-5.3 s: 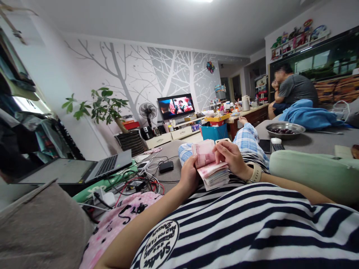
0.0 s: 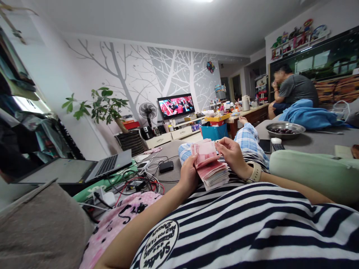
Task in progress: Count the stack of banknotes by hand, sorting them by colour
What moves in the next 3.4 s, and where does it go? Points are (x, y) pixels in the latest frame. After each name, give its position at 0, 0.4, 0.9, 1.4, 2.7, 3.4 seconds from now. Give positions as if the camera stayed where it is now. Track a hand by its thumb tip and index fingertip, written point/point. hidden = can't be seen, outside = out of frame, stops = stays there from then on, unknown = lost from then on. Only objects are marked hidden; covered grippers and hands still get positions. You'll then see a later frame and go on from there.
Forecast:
left hand: (198, 155)/(200, 156) (201, 155)/(204, 154) (202, 161)/(203, 160) (202, 160)/(202, 161) (198, 154)/(201, 153) (198, 155)/(202, 155)

